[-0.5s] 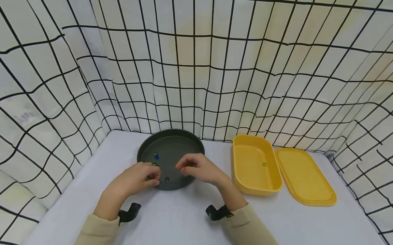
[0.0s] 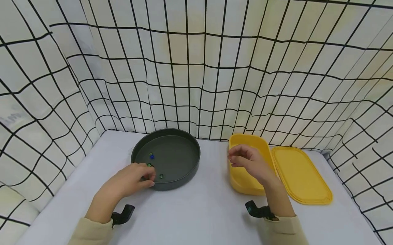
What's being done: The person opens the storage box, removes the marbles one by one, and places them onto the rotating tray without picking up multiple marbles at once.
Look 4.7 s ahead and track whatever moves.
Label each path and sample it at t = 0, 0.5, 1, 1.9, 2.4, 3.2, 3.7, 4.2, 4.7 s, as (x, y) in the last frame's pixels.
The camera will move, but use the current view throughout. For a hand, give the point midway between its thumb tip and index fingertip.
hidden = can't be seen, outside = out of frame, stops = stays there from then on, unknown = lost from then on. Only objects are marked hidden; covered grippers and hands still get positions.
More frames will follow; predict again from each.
right hand: (222, 156) (227, 160) (227, 167) (227, 176) (228, 178) (229, 179) (228, 175) (231, 168) (229, 161)

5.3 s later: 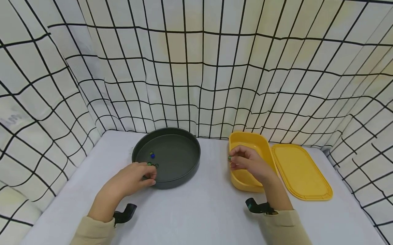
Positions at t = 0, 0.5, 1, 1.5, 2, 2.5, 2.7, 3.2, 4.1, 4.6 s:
green glass marble: (230, 159) (226, 161) (223, 161) (213, 157) (194, 154) (173, 156) (167, 157) (166, 161) (165, 169) (160, 171)
right hand: (223, 157) (219, 158) (216, 159) (206, 154) (187, 151) (165, 154) (160, 154) (159, 158) (158, 168) (158, 172)

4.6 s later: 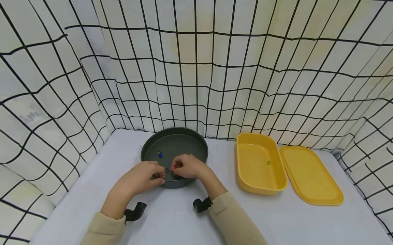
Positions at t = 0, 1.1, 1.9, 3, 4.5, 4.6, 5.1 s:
right hand: (166, 171) (227, 151) (241, 155) (236, 171) (237, 180) (237, 179) (234, 169)

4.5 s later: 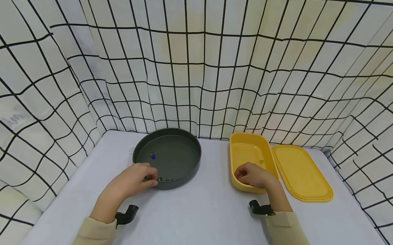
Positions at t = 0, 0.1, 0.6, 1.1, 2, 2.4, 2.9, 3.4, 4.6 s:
reddish-brown glass marble: hidden hidden hidden (235, 160) (200, 149) (188, 147) (184, 155) (175, 163) hidden
right hand: (230, 179) (230, 179) (227, 169) (228, 157) (198, 144) (187, 143) (181, 151) (170, 159) (162, 175)

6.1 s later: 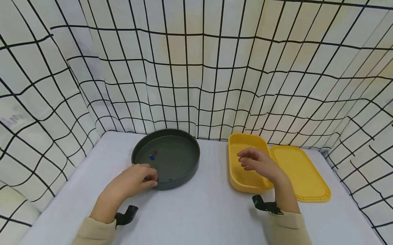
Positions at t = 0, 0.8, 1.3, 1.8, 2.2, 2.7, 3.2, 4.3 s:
clear greenish glass marble: hidden hidden hidden hidden hidden hidden (231, 160) (184, 167)
right hand: (231, 158) (233, 167) (230, 170) (227, 176) (228, 180) (228, 175) (225, 158) (183, 161)

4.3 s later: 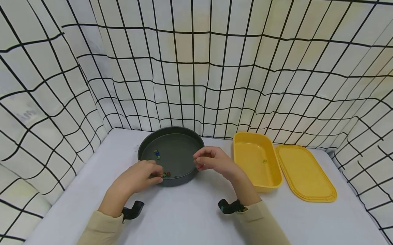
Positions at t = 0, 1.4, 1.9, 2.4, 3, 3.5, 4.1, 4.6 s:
clear greenish glass marble: (195, 161) (175, 168) (166, 169) (166, 169) (166, 169) (166, 169) hidden hidden
right hand: (189, 159) (168, 170) (167, 168) (218, 141) (244, 162) (244, 157) (245, 165) (234, 175)

